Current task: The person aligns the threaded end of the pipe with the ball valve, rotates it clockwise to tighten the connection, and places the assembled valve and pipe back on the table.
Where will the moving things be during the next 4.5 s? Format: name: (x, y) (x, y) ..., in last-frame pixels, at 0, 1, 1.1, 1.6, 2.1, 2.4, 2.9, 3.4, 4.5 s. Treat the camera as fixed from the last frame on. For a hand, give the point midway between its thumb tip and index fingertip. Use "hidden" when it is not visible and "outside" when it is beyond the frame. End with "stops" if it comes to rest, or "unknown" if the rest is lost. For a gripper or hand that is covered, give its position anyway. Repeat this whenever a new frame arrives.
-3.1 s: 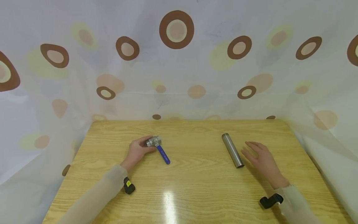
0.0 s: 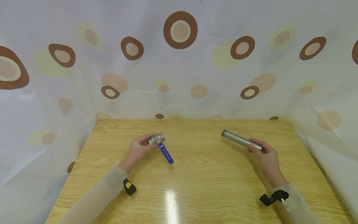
ball valve with blue handle: (158, 140) (161, 141) (161, 141) (165, 142) (168, 141) (170, 142) (173, 142) (175, 143) (178, 140)
threaded steel pipe: (242, 141) (240, 141) (238, 141) (235, 141) (231, 141) (227, 142) (222, 142) (218, 143) (213, 141)
left hand: (162, 139) (164, 139) (165, 139) (169, 140) (172, 140) (174, 140) (177, 140) (179, 140) (180, 138)
right hand: (250, 141) (249, 141) (249, 141) (245, 140) (242, 141) (239, 141) (234, 141) (230, 141) (226, 139)

